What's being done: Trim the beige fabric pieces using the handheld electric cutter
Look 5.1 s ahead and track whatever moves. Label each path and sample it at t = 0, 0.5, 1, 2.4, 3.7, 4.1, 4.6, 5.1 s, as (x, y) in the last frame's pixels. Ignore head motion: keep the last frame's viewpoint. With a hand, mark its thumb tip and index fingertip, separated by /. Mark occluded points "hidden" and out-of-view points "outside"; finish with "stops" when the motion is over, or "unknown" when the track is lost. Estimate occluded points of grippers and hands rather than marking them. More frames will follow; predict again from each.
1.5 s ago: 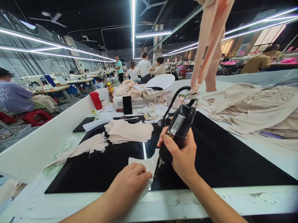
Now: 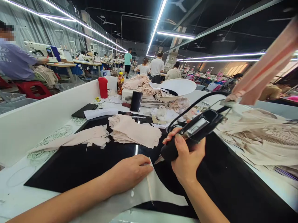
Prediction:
black handheld electric cutter: (192, 133) (186, 132) (194, 137) (198, 145) (239, 169) (240, 169) (224, 161) (214, 154)
beige fabric piece: (135, 194) (136, 190) (137, 190) (130, 188) (125, 183) (124, 183) stops
left hand: (149, 171)/(153, 173) (147, 172)/(153, 171) (145, 174)/(152, 172) (150, 185)/(156, 183) (161, 195)/(164, 194) (158, 199)/(164, 195) (156, 198)/(165, 193) (155, 197)/(164, 193)
right hand: (175, 133)/(184, 133) (167, 133)/(176, 132) (172, 138)/(181, 136) (173, 144)/(184, 142) (199, 164)/(215, 157) (200, 164)/(213, 163) (191, 157)/(205, 154) (185, 152)/(195, 147)

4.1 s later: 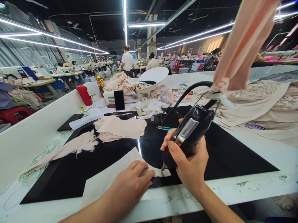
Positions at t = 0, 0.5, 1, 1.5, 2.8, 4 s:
black handheld electric cutter: (188, 133) (177, 131) (171, 128) (166, 126) (169, 110) (169, 110)
beige fabric piece: (117, 177) (118, 175) (117, 175) (117, 175) (125, 168) (124, 129)
left hand: (149, 181)/(154, 176) (148, 180)/(155, 174) (147, 180)/(154, 174) (149, 180)/(156, 172) (132, 139)/(136, 137) (89, 138)/(88, 136)
right hand: (166, 139)/(175, 135) (158, 136)/(168, 131) (154, 133)/(161, 127) (150, 131)/(159, 127) (134, 171)/(131, 161) (131, 131)/(130, 129)

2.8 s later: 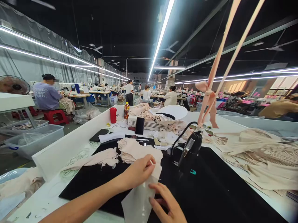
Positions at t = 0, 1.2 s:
beige fabric piece: (142, 195) (142, 153)
left hand: (152, 166)/(155, 166) (110, 153)/(109, 150)
right hand: (150, 201)/(148, 189) (149, 158)/(148, 155)

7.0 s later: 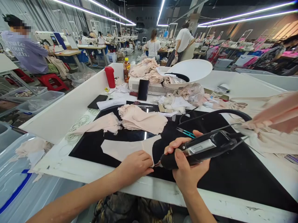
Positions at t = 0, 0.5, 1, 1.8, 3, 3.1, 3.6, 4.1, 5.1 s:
black handheld electric cutter: (198, 150) (197, 149) (197, 149) (197, 148) (197, 147) (196, 147) (193, 147) (214, 142) (199, 127)
beige fabric piece: (130, 150) (131, 150) (131, 150) (130, 150) (130, 149) (130, 149) (130, 149) (128, 155) (124, 157)
left hand: (153, 170)/(151, 168) (154, 165)/(152, 167) (153, 161)/(151, 163) (153, 161)/(153, 163) (152, 164)/(153, 166) (152, 165)/(153, 166) (151, 165)/(153, 166) (146, 179)/(150, 177) (155, 159)/(160, 151)
right hand: (174, 146)/(195, 133) (172, 145)/(192, 133) (171, 146)/(191, 133) (170, 145)/(190, 135) (171, 143)/(191, 132) (171, 143)/(191, 132) (169, 142)/(188, 132) (186, 137)/(208, 128) (177, 126)/(194, 118)

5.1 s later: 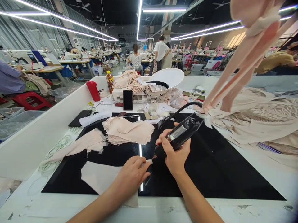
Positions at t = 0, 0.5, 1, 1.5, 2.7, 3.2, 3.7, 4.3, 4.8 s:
black handheld electric cutter: (179, 134) (177, 135) (181, 134) (177, 135) (185, 144) (184, 145) (175, 143) (179, 142) (177, 147)
left hand: (148, 173)/(151, 163) (147, 173)/(151, 165) (148, 171)/(151, 164) (147, 173)/(151, 165) (143, 174)/(148, 172) (143, 176)/(149, 172) (144, 176)/(148, 172) (143, 175)/(149, 172) (144, 175)/(149, 175)
right hand: (160, 136)/(174, 125) (159, 137)/(171, 131) (162, 135)/(177, 123) (160, 136)/(172, 126) (163, 143)/(180, 134) (164, 143)/(180, 135) (155, 142)/(169, 133) (161, 140)/(175, 130) (158, 147)/(173, 135)

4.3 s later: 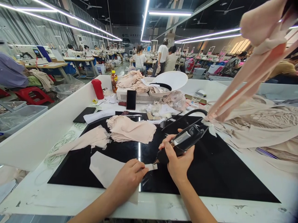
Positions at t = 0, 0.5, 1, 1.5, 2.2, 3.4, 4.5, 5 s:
black handheld electric cutter: (182, 142) (180, 146) (185, 147) (188, 151) (193, 166) (189, 161) (182, 159) (175, 154)
left hand: (144, 173)/(150, 170) (145, 173)/(150, 173) (144, 172)/(150, 172) (138, 172)/(145, 167) (143, 191)/(147, 175) (143, 203)/(147, 183) (146, 208)/(149, 182) (146, 210)/(149, 182)
right hand: (164, 139)/(178, 130) (162, 145)/(176, 135) (167, 145)/(181, 135) (166, 149)/(182, 140) (168, 160)/(188, 152) (164, 158)/(182, 148) (160, 157)/(178, 146) (154, 153)/(169, 143)

